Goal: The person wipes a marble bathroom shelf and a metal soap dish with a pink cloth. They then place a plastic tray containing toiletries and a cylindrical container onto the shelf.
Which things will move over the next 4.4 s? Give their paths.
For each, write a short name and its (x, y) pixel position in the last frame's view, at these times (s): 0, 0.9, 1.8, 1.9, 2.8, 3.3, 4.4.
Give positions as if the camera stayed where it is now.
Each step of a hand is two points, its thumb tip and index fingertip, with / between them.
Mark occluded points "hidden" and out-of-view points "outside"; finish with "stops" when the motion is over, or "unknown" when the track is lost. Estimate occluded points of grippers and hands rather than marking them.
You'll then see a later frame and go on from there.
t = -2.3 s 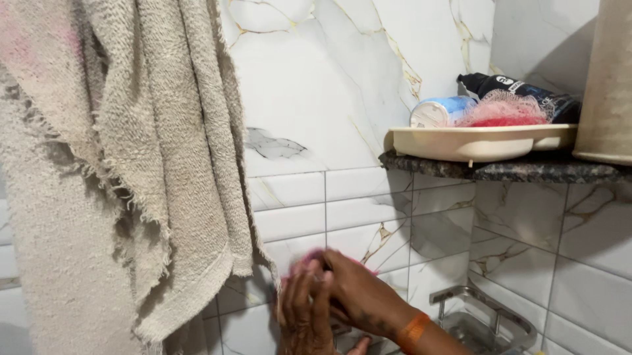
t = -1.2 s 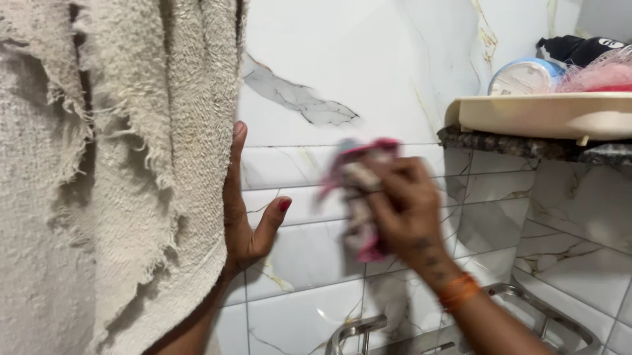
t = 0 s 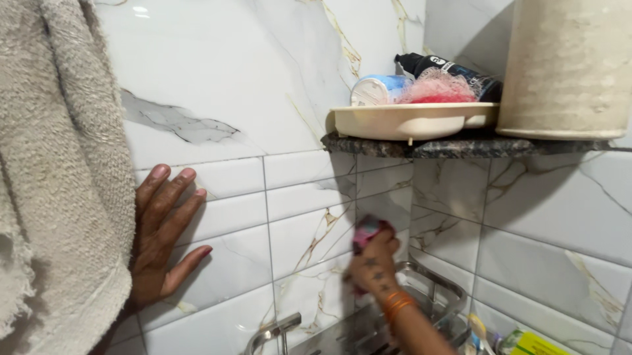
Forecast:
pink cloth: (366, 237) (438, 191) (478, 270) (442, 279) outside outside outside
left hand: (204, 253)/(197, 193) (345, 300)/(338, 269) (342, 291)/(335, 246) (363, 283)/(334, 232) outside/(303, 313) outside/(316, 338) outside/(301, 337)
right hand: (360, 251)/(386, 220) (437, 222)/(417, 205) (493, 290)/(475, 282) (478, 286)/(452, 255) outside (394, 332)/(390, 331) (351, 314)/(321, 333)

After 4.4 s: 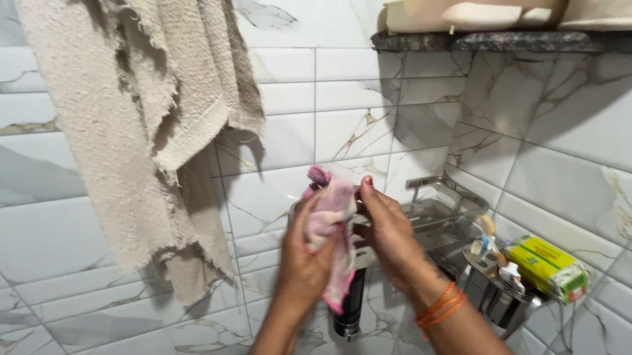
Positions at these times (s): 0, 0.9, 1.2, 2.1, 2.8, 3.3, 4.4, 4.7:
pink cloth: (332, 227) (326, 212) (330, 215) (332, 218) (335, 220) (339, 222) (308, 229) (344, 258)
left hand: (339, 227)/(328, 192) (319, 198)/(323, 189) (326, 199)/(331, 197) (323, 196)/(323, 197) (328, 197)/(331, 198) (332, 198)/(337, 198) (306, 222)/(290, 225) (343, 258)/(328, 257)
right hand: (370, 187)/(346, 201) (376, 198)/(385, 199) (376, 199)/(386, 200) (378, 201)/(388, 210) (379, 202)/(388, 212) (380, 204)/(388, 212) (378, 201)/(386, 209) (378, 203)/(384, 208)

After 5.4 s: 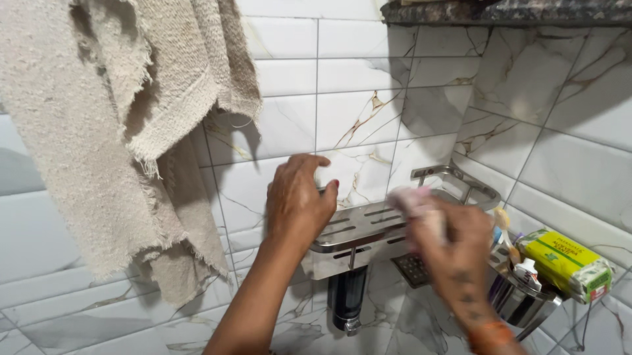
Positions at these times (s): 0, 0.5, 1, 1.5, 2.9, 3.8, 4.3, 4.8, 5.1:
pink cloth: (417, 209) (363, 245) (377, 223) (328, 239) (406, 201) (408, 218) (429, 208) (410, 227) (427, 217)
left hand: (334, 185)/(326, 168) (349, 185)/(339, 196) (335, 171)/(336, 181) (321, 160)/(326, 172) (331, 161)/(327, 175) (328, 160)/(326, 176) (331, 162)/(327, 176) stops
right hand: (415, 223)/(425, 202) (368, 234)/(375, 226) (385, 189)/(396, 207) (332, 243)/(322, 226) (417, 204)/(410, 204) (419, 214)/(418, 220) (446, 208)/(443, 195) (428, 234)/(410, 222) (435, 225)/(429, 222)

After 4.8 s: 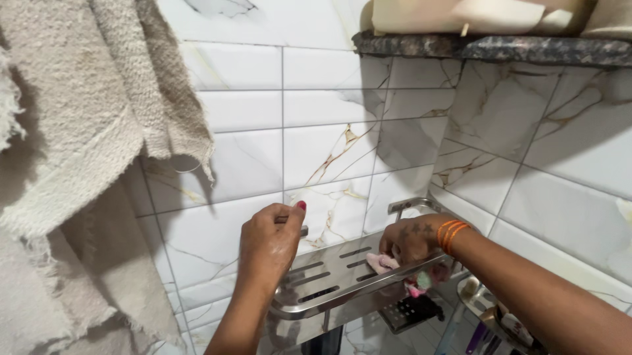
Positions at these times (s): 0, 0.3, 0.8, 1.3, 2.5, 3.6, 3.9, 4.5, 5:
pink cloth: (390, 267) (407, 255) (395, 272) (319, 301) (414, 213) (437, 233) (381, 253) (370, 240) (377, 325)
right hand: (410, 276)/(390, 261) (417, 265)/(410, 261) (409, 273)/(406, 268) (336, 296)/(319, 284) (425, 215)/(430, 206) (433, 225)/(446, 235) (382, 250)/(391, 259) (369, 253)/(365, 251) (370, 337)/(375, 304)

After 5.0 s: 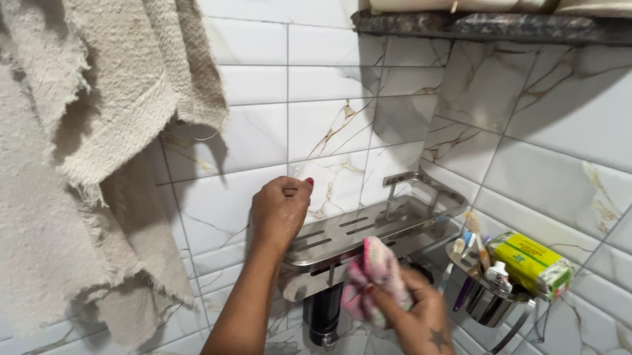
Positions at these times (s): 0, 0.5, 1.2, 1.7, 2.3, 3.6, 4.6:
pink cloth: (375, 281) (341, 273) (342, 279) (343, 278) (360, 315) (269, 247) (280, 220)
left hand: (309, 182)/(303, 190) (316, 182)/(307, 192) (316, 185)/(308, 195) (315, 183)/(307, 193) (287, 198)/(280, 186) (276, 263)/(263, 254) (288, 224)/(280, 209)
right hand: (369, 290)/(373, 264) (329, 283)/(340, 270) (326, 283)/(341, 272) (328, 280)/(341, 270) (348, 309)/(359, 295) (326, 199)/(333, 212) (324, 200)/(342, 181)

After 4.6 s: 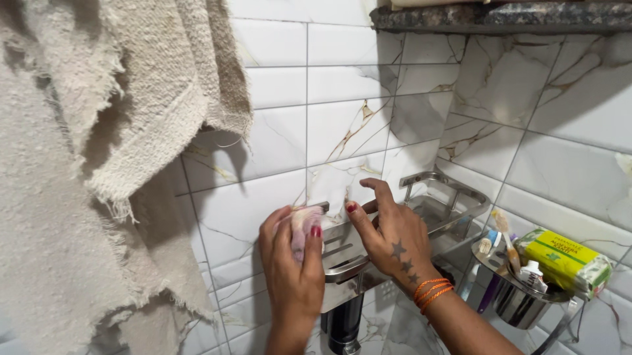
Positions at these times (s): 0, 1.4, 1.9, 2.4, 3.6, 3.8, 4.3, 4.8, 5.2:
pink cloth: (304, 227) (315, 318) (285, 271) (299, 252) (343, 255) (360, 244) (320, 246) (398, 210) (410, 202)
left hand: (314, 231)/(304, 216) (298, 341)/(311, 303) (268, 294)/(286, 271) (282, 276)/(281, 263) (339, 181)/(335, 165) (337, 183)/(335, 170) (314, 170)/(321, 173) (320, 178)/(319, 184) (320, 178)/(319, 183)
right hand: (350, 204)/(364, 183) (350, 209)/(370, 181) (350, 213)/(370, 181) (359, 219)/(370, 193) (359, 267)/(345, 251) (387, 256)/(372, 243) (334, 250)/(309, 239) (415, 223)/(411, 217) (425, 215)/(425, 212)

